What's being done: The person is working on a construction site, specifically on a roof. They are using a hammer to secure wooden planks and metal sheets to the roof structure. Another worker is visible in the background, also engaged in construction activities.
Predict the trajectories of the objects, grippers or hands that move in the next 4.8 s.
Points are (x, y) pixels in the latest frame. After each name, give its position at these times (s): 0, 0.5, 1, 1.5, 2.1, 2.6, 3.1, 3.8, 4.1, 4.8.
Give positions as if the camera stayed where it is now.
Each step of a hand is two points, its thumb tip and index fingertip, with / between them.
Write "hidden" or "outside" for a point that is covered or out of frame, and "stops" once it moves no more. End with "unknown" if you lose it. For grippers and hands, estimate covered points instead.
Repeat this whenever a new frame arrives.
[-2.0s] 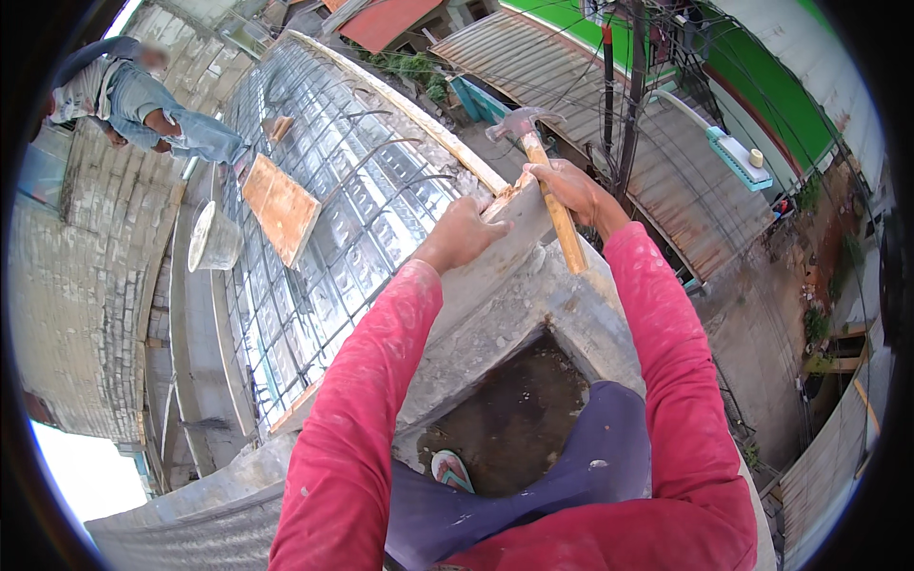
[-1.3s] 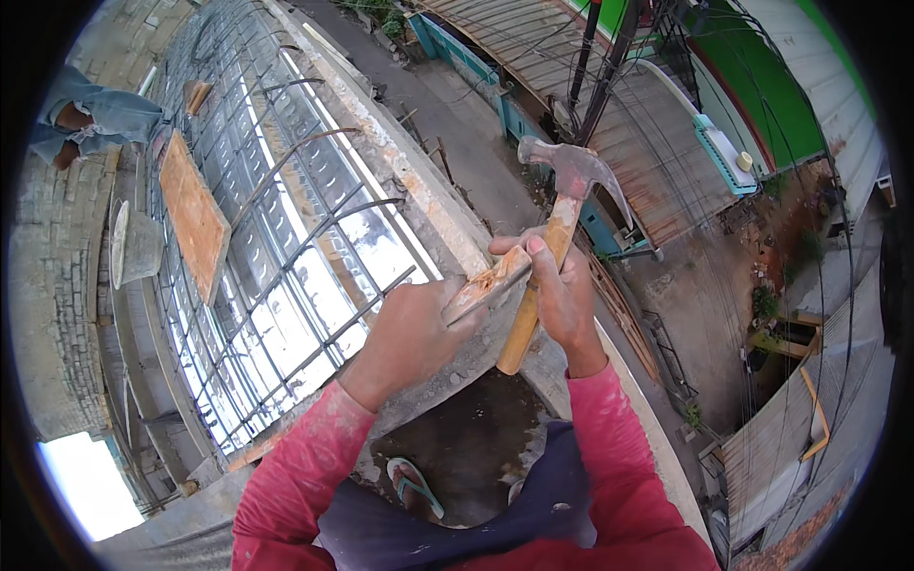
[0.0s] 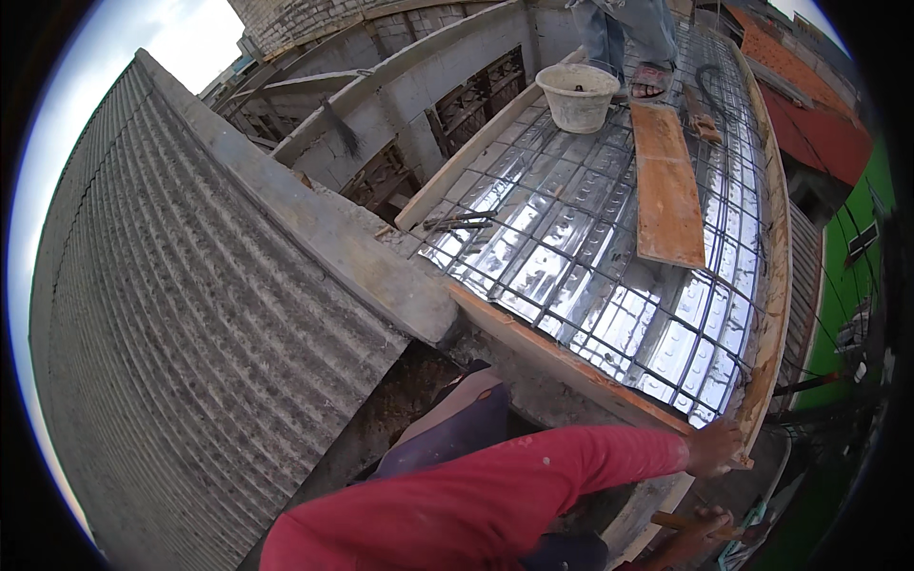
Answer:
claw hammer with wooden handle: (703, 528) (465, 467) (305, 390) (282, 485) (284, 362) (310, 245) (383, 221) (468, 210) (479, 216) (471, 219)
narrow wooden formwork plank: (578, 371) (597, 393) stops
left hand: (724, 468)/(735, 447) (538, 459)/(546, 447) (313, 328)/(321, 336) (307, 492)/(307, 493) (303, 378)/(310, 378) (357, 238)/(373, 254) (335, 239)/(339, 243) (291, 162)/(287, 165) stops
right hand: (728, 515)/(724, 508) (483, 507)/(502, 498) outside outside (490, 546)/(496, 550) (337, 345)/(368, 346) (406, 297)/(430, 306) (485, 246)/(500, 243) (494, 254)/(510, 248) (497, 283)/(526, 278)

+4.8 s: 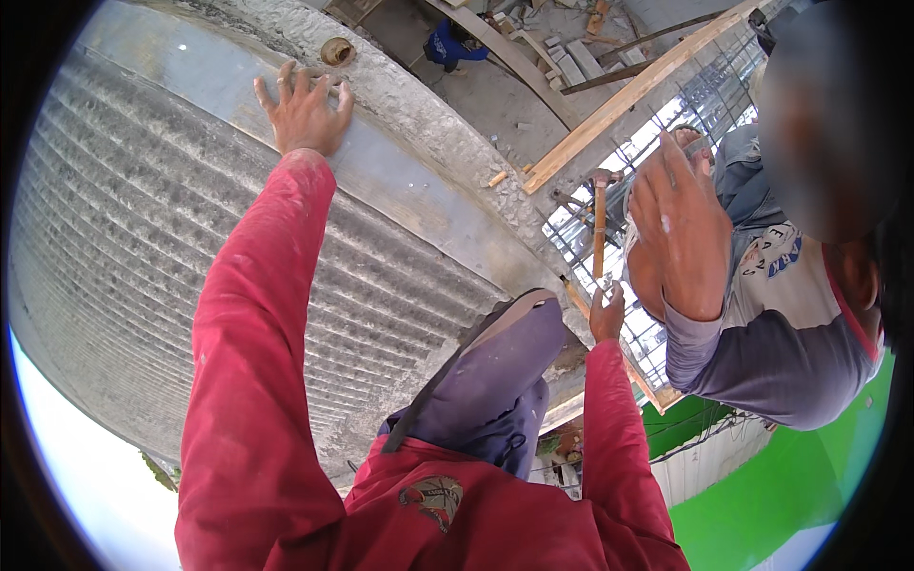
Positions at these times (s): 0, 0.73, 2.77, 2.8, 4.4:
claw hammer with wooden handle: (600, 233) (593, 188) stops
left hand: (343, 89)/(330, 85) (346, 95)/(333, 91) (479, 271)/(480, 259) (507, 295)/(507, 285) (810, 327)/(823, 283)
right hand: (595, 288)/(614, 281) (559, 326)/(559, 320) (537, 452)/(515, 445) (536, 453)/(514, 446) (765, 484)/(761, 467)

